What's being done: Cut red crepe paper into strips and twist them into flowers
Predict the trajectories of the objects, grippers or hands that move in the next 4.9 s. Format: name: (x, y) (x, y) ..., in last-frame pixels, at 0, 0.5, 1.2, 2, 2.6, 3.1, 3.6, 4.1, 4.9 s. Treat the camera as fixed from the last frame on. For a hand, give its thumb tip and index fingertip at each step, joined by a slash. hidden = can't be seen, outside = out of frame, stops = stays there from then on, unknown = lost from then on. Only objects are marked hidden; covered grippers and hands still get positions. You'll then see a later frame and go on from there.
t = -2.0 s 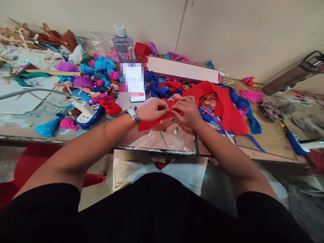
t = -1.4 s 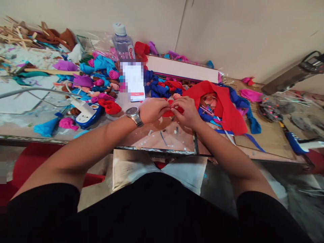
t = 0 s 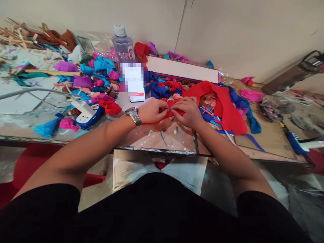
red crepe paper strip: (167, 115) (169, 114) (168, 113) (168, 114) (167, 116) (167, 115) (169, 115) (166, 115) (161, 118)

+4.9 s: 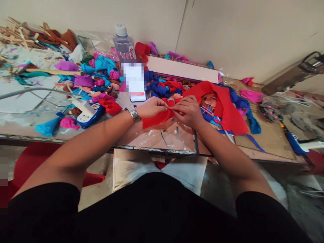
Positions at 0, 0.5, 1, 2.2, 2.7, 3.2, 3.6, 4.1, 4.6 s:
red crepe paper strip: (161, 118) (163, 116) (169, 115) (165, 118) (165, 117) (163, 118) stops

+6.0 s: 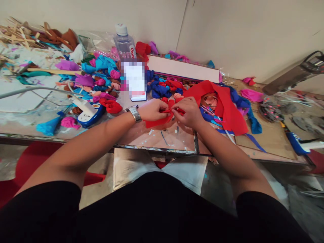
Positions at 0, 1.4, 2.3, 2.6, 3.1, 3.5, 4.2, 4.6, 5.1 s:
red crepe paper strip: (163, 119) (163, 117) (167, 113) stops
left hand: (169, 115)/(161, 117) (167, 113)/(165, 116) (165, 112)/(163, 115) (166, 110)/(163, 114) (169, 111)/(165, 114) (170, 111)/(169, 113) (169, 108)/(167, 112) (168, 108)/(165, 111) (168, 111)/(168, 111)

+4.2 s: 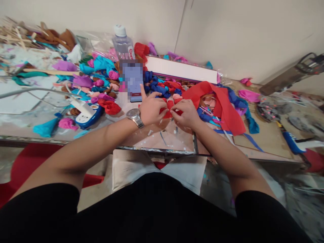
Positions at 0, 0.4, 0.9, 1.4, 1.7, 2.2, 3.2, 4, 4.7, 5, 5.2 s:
red crepe paper strip: (168, 113) (167, 113) (167, 114) (167, 115) (167, 116) (167, 116) (160, 120) (167, 114) (160, 118) stops

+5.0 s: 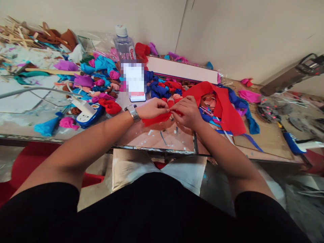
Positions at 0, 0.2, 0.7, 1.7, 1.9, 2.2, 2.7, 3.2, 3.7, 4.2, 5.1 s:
red crepe paper strip: (160, 118) (160, 118) (159, 119) (162, 118) (166, 114) (167, 114) (168, 114) (168, 114) (166, 116) (165, 116) (167, 115)

